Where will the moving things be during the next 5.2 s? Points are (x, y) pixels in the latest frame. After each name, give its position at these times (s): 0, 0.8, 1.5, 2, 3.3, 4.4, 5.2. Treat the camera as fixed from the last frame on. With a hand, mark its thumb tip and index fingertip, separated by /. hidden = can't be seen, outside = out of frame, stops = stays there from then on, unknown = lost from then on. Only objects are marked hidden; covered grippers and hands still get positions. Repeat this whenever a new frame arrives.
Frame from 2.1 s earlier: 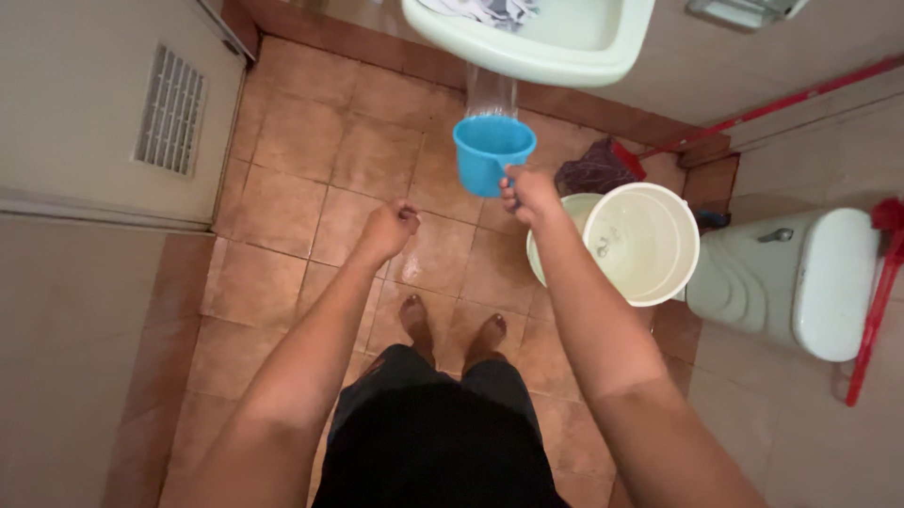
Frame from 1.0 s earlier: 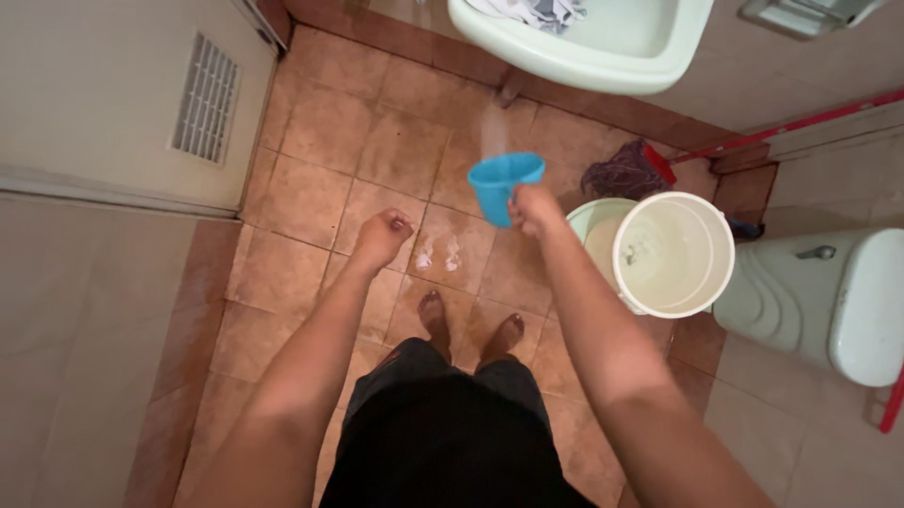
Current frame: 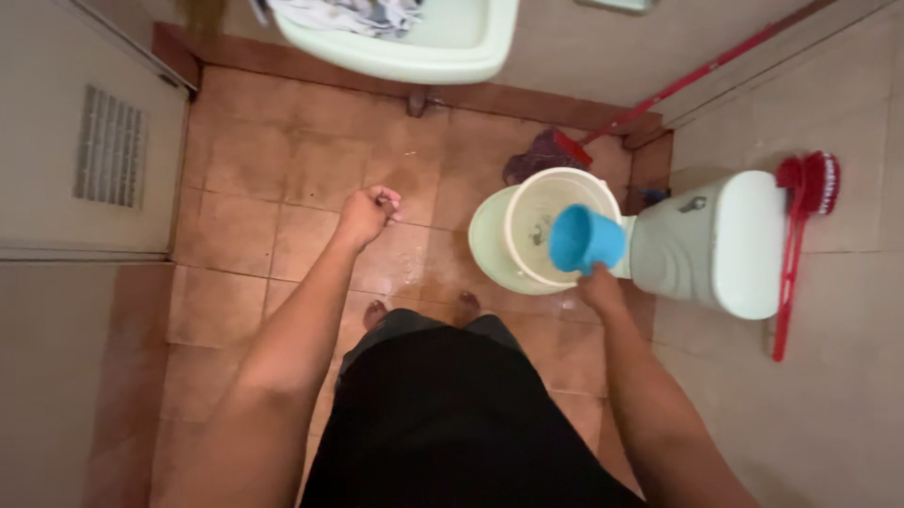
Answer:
blue plastic water dipper: (586, 240) (555, 233) (531, 229) (318, 109) (298, 113) (573, 226) (605, 173)
left hand: (393, 203)/(396, 199) (410, 235)/(407, 238) (426, 207)/(422, 215) (295, 154)/(290, 151) (256, 149)/(260, 145) (370, 214)/(370, 215) (359, 259)/(359, 257)
right hand: (583, 276)/(588, 268) (552, 253)/(552, 254) (564, 249)/(557, 252) (330, 125)/(329, 125) (327, 167)/(319, 151) (566, 258)/(571, 251) (642, 214)/(637, 218)

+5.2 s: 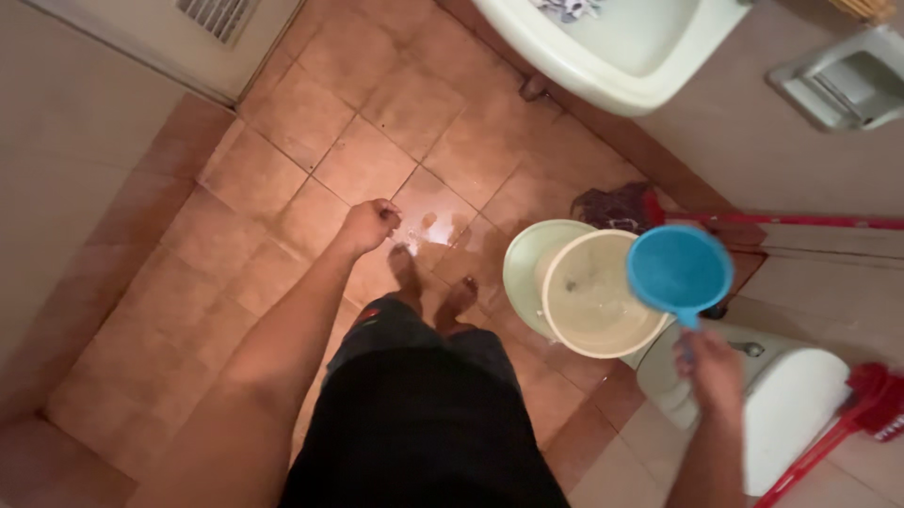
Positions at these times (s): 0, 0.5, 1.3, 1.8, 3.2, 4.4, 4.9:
blue plastic water dipper: (678, 272) (583, 170) (615, 188) (451, 71) (600, 276) (617, 285) (622, 234)
left hand: (397, 219)/(398, 216) (387, 192)/(386, 189) (362, 175)/(363, 175) (325, 182)/(326, 181) (415, 226)/(418, 218) (478, 224)/(485, 216) (527, 194)/(504, 199)
right hand: (690, 334)/(682, 333) (601, 211)/(617, 202) (617, 214)/(615, 215) (467, 143)/(473, 132) (590, 306)/(599, 302) (623, 338)/(619, 329) (636, 305)/(633, 279)

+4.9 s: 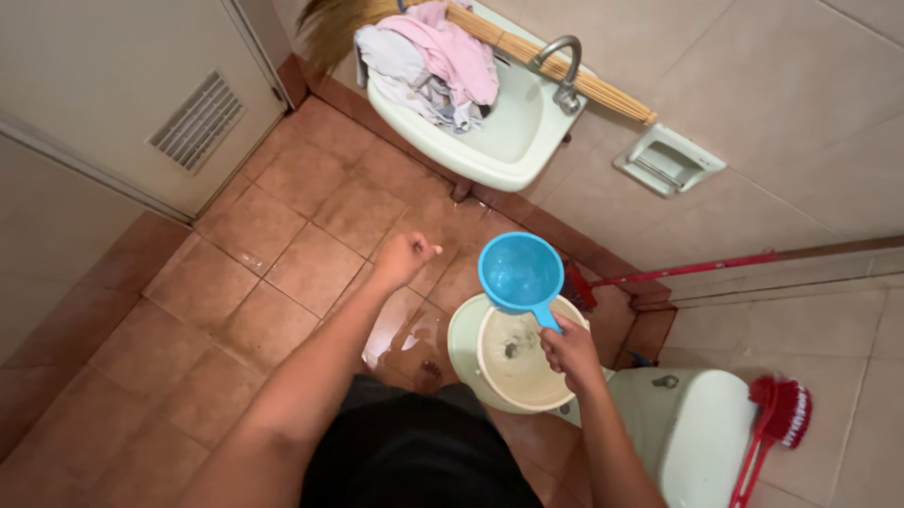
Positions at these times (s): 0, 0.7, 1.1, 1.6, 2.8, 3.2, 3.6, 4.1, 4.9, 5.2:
blue plastic water dipper: (520, 275) (373, 240) (159, 250) (301, 193) (245, 188) (240, 221) outside (132, 281) (347, 287) (547, 341)
left hand: (439, 251)/(422, 258) (259, 279)/(261, 284) (174, 249)/(176, 257) (142, 287)/(167, 299) (128, 366)/(150, 371) (142, 402)/(149, 404) (43, 422)/(39, 423) (113, 367)/(111, 366) (162, 487)/(171, 486) (343, 333)/(343, 339)
right hand: (542, 332)/(538, 313) (397, 254)/(406, 241) (215, 253)/(223, 252) (336, 184)/(343, 191) (287, 161)/(288, 168) (254, 225)/(262, 224) (71, 368)/(54, 360) (199, 281)/(205, 284) (388, 319)/(390, 312) (542, 379)/(550, 374)

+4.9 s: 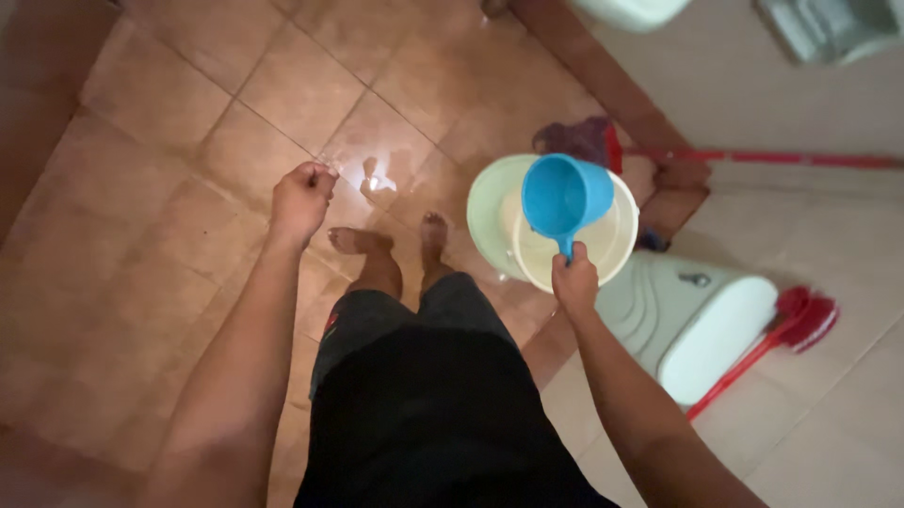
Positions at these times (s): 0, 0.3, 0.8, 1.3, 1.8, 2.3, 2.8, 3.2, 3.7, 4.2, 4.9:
blue plastic water dipper: (566, 196) (602, 397) (570, 361) (580, 400) (607, 347) (477, 141) (535, 55) (626, 9) outside outside outside
left hand: (332, 172)/(333, 176) (534, 231)/(525, 232) (534, 234)/(525, 233) (504, 246)/(506, 245) (519, 253)/(517, 252) (399, 132)/(400, 134) (419, 94)/(420, 91) (424, 41)/(422, 42) outside outside outside
right hand: (559, 255)/(564, 252) (566, 411)/(573, 413) (552, 380)/(549, 383) (567, 452)/(563, 441) (611, 400)/(610, 402) (521, 172)/(518, 171) (591, 105)/(579, 105) (638, 20)/(645, 42) outside outside outside

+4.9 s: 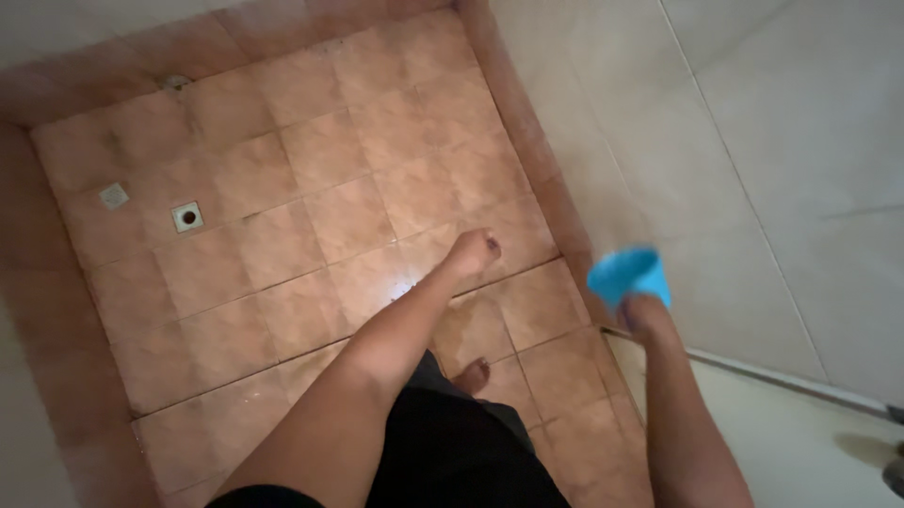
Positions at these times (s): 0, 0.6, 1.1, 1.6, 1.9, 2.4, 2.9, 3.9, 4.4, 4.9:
blue plastic water dipper: (629, 278) (619, 166) (567, 219) (422, 255) (334, 364) outside outside outside outside outside
left hand: (497, 251)/(495, 246) (455, 208)/(453, 205) (400, 267)/(399, 264) (349, 389)/(343, 380) (331, 482)/(319, 472) outside outside outside outside outside
right hand: (622, 297)/(619, 304) (591, 237)/(594, 215) (588, 265)/(582, 268) (484, 295)/(478, 286) (406, 361)/(399, 358) outside outside outside outside outside

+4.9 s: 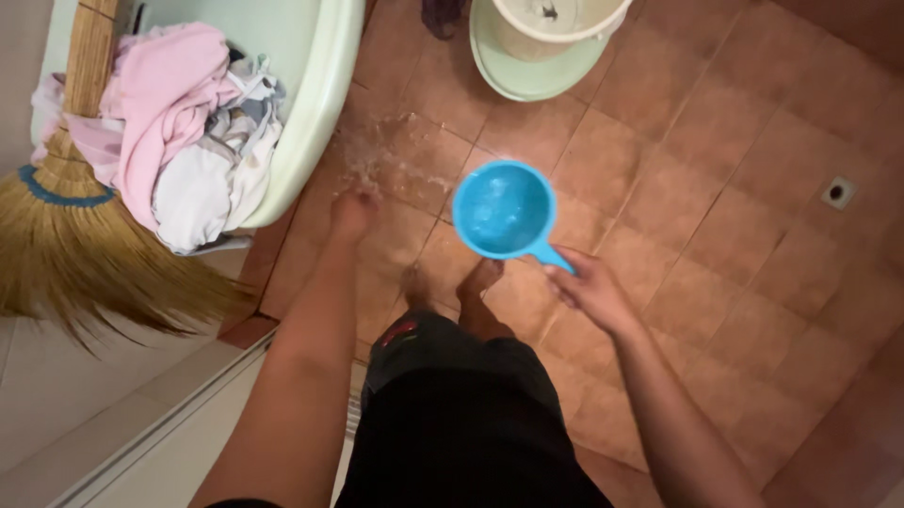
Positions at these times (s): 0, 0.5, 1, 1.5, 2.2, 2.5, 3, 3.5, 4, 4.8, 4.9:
blue plastic water dipper: (504, 212) (542, 304) (310, 316) (420, 277) (418, 279) (542, 288) (622, 189) outside outside outside outside
cream plastic bucket: (557, 11) (557, 11) (557, 11) (557, 11) (557, 11) (557, 11) (557, 11) (557, 11) outside outside outside
left hand: (369, 196)/(373, 198) (366, 243)/(368, 241) (305, 248)/(302, 243) (386, 246)/(385, 233) (404, 200)/(404, 191) (457, 210)/(456, 199) (512, 160)/(513, 150) (503, 53)/(497, 39) (490, 13)/outside (494, 21)/(490, 3) (513, 12)/(512, 6)
right hand: (548, 268)/(540, 252) (559, 354)/(563, 342) (357, 343)/(352, 340) (454, 306)/(443, 307) (460, 304)/(450, 304) (568, 311)/(556, 314) (629, 267)/(617, 256) (600, 60)/(598, 65) (571, 36)/(574, 31) outside (597, 3)/outside

